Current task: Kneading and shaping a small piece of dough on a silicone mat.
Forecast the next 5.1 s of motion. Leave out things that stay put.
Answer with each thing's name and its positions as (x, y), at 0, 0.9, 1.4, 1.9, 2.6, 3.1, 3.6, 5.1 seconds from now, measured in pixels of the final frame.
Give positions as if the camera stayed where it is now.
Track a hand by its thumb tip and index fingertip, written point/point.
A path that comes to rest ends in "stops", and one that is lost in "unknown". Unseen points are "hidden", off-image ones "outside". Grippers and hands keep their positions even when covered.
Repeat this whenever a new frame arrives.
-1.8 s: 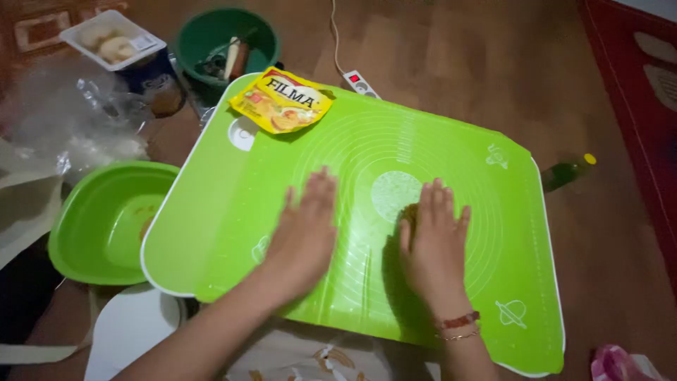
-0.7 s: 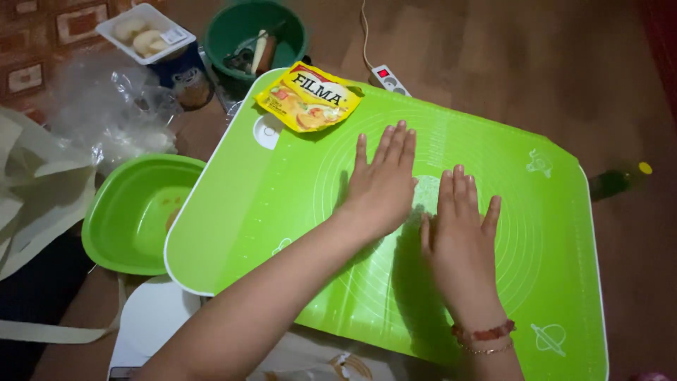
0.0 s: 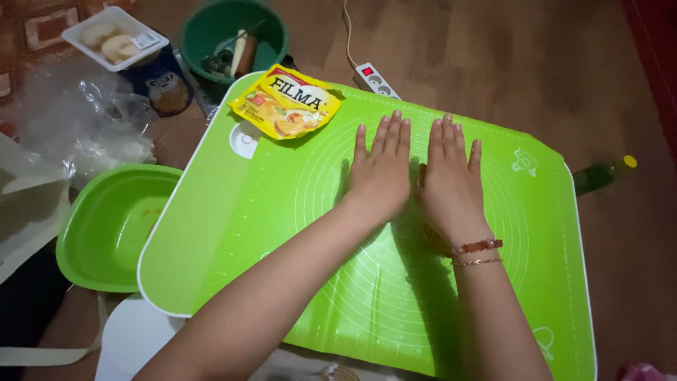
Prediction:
small piece of yellow-brown dough: (433, 231) (433, 231) (433, 231) (433, 231) (436, 251) (463, 221) hidden (382, 286)
green silicone baking mat: (394, 222) (386, 233) (385, 225) (376, 221) (396, 229) (390, 219) stops
left hand: (397, 164)/(401, 119) (407, 99)/(408, 57) (399, 172)/(387, 162) (299, 360)/(290, 356) (278, 286)/(271, 290) (270, 280)/(263, 279) (274, 265)/(268, 249) (278, 273)/(263, 238)
right hand: (426, 170)/(442, 123) (447, 152)/(464, 106) (426, 162)/(451, 116) (425, 76)/(465, 34) (404, 261)/(431, 235) (442, 214)/(454, 221) (379, 217)/(404, 171) (369, 240)/(396, 218)

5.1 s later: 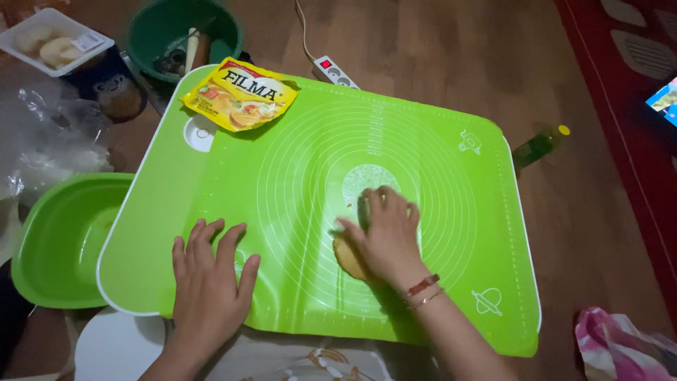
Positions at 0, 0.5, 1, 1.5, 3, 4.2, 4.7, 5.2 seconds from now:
small piece of yellow-brown dough: (354, 256) (358, 245) (374, 188) (382, 184) (364, 184) (391, 181) (364, 213) (373, 207)
left hand: (255, 259)/(237, 227) (261, 257)/(244, 224) (265, 256)/(247, 224) (267, 266)/(248, 227) (269, 262)/(252, 224) (263, 263)/(248, 224) (265, 260)/(250, 222) (268, 261)/(254, 222)
right hand: (341, 218)/(366, 196) (348, 250)/(376, 246) (356, 190)/(363, 147) (367, 150)/(394, 120) (353, 159)/(373, 128) (407, 174)/(407, 164) (375, 181)/(373, 156) (366, 222)/(370, 196)

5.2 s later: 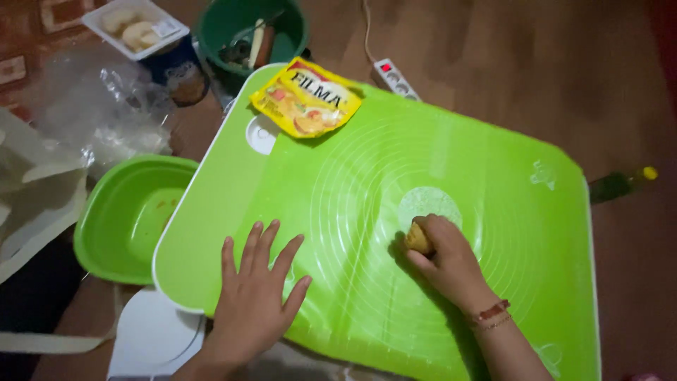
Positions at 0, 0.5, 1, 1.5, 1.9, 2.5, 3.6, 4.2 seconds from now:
small piece of yellow-brown dough: (420, 238) (441, 236) (427, 250) (411, 266) (397, 280) hidden hidden (481, 227)
left hand: (305, 280)/(296, 237) (305, 282)/(297, 238) (229, 209)/(234, 192) (334, 260)/(342, 245) (373, 232)/(380, 209) (336, 197)/(343, 192) (341, 200)/(346, 195) (330, 190)/(336, 187)
right hand: (409, 251)/(417, 224) (416, 245)/(434, 214) (426, 234)/(437, 234) (405, 265)/(416, 251) (379, 293)/(395, 250) (423, 198)/(425, 214) (412, 172)/(452, 146) (511, 196)/(509, 188)

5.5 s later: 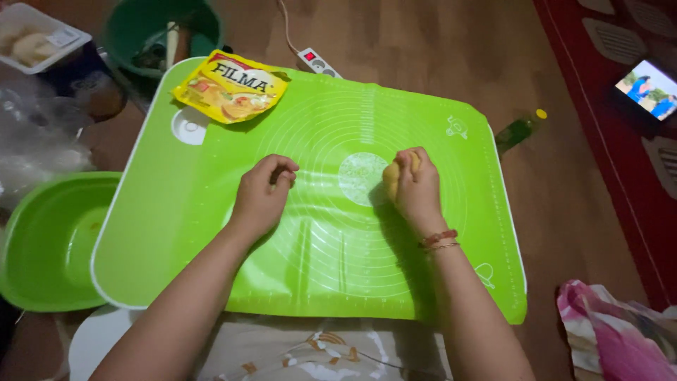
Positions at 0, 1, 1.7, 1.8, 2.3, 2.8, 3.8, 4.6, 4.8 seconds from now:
small piece of yellow-brown dough: (399, 177) (370, 163) (354, 176) hidden hidden hidden (360, 191) (360, 174) (366, 194)
left hand: (287, 173)/(291, 170) (292, 179)/(297, 176) (303, 179)/(305, 174) (303, 179)/(306, 173) (295, 174)/(299, 171) (299, 175)/(304, 174) (293, 174)/(297, 173) stops
right hand: (401, 152)/(399, 158) (372, 169)/(369, 163) (329, 184)/(341, 145) (338, 167)/(342, 138) (351, 183)/(354, 154) (349, 174)/(364, 173) (359, 177)/(368, 157) (353, 178)/(366, 152) (364, 205)/(367, 174)

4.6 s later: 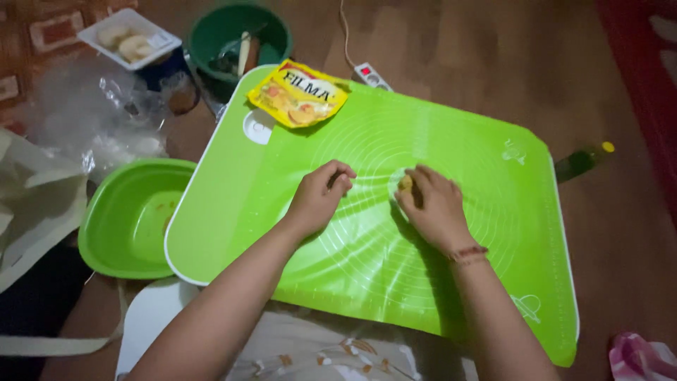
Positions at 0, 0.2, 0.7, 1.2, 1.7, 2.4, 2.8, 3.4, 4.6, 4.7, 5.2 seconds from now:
small piece of yellow-brown dough: (408, 187) (414, 207) (409, 222) (409, 207) (413, 206) (417, 198) (426, 195) (440, 191) hidden hidden (428, 166)
green silicone baking mat: (402, 206) (393, 212) (404, 219) (416, 208) (405, 206) stops
left hand: (347, 179)/(350, 178) (344, 182)/(347, 180) (348, 187)/(350, 184) (351, 193)/(354, 185) (356, 209)/(362, 198) (285, 199)/(273, 177) (287, 199)/(276, 176) (287, 205)/(279, 182) stops
right hand: (402, 190)/(416, 166) (412, 218)/(417, 187) (391, 208)/(406, 190) (401, 169)/(441, 143) (404, 182)/(428, 146) (399, 202)/(424, 193) (441, 177)/(445, 188) (430, 189)/(450, 176) (400, 185)/(415, 200) (402, 179)/(416, 199) (405, 183)/(428, 173)

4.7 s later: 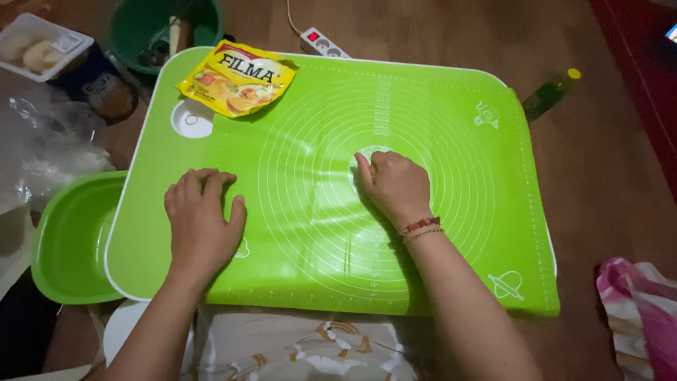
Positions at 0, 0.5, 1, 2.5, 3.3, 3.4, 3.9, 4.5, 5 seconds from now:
small piece of yellow-brown dough: hidden (377, 141) (372, 187) (362, 175) (369, 171) (362, 162) (375, 155) (361, 181) (358, 177)
right hand: (357, 159)/(376, 177) (355, 164)/(380, 149) (349, 203)/(364, 169) (356, 174)/(365, 173) (367, 143)/(385, 130) (339, 165)/(367, 147) (360, 150)/(372, 161) (362, 158)/(378, 139) (340, 174)/(359, 179)

